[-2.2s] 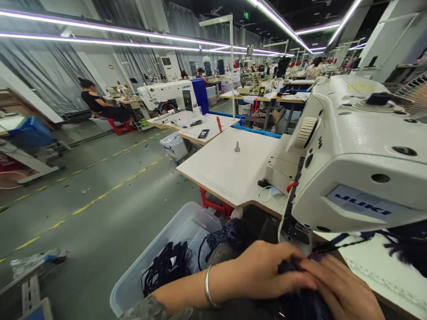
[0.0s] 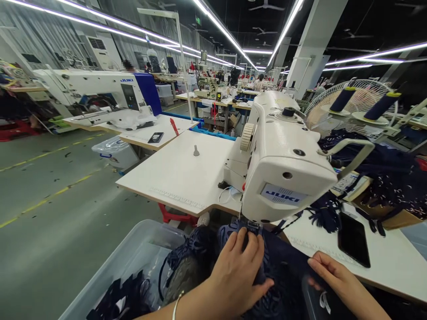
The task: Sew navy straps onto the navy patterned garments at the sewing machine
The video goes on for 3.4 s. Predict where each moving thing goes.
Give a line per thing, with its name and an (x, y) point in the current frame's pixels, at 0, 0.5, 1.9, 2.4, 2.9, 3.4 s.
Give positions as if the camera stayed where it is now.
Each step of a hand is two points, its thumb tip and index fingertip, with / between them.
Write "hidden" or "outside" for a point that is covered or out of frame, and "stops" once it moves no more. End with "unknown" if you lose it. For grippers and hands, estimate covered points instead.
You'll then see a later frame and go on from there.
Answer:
navy patterned garment: (277, 271) (259, 281) (257, 276) (256, 277) (255, 277) (262, 284)
left hand: (277, 284)/(263, 238) (227, 242)/(235, 229) (242, 250)/(254, 238) (241, 250)/(252, 239) (240, 252)/(252, 238) (244, 270)/(255, 248)
right hand: (310, 258)/(320, 275) (270, 233)/(271, 229) (262, 229)/(256, 227) (261, 230)/(256, 229) (262, 228)/(260, 224) (260, 241)/(262, 241)

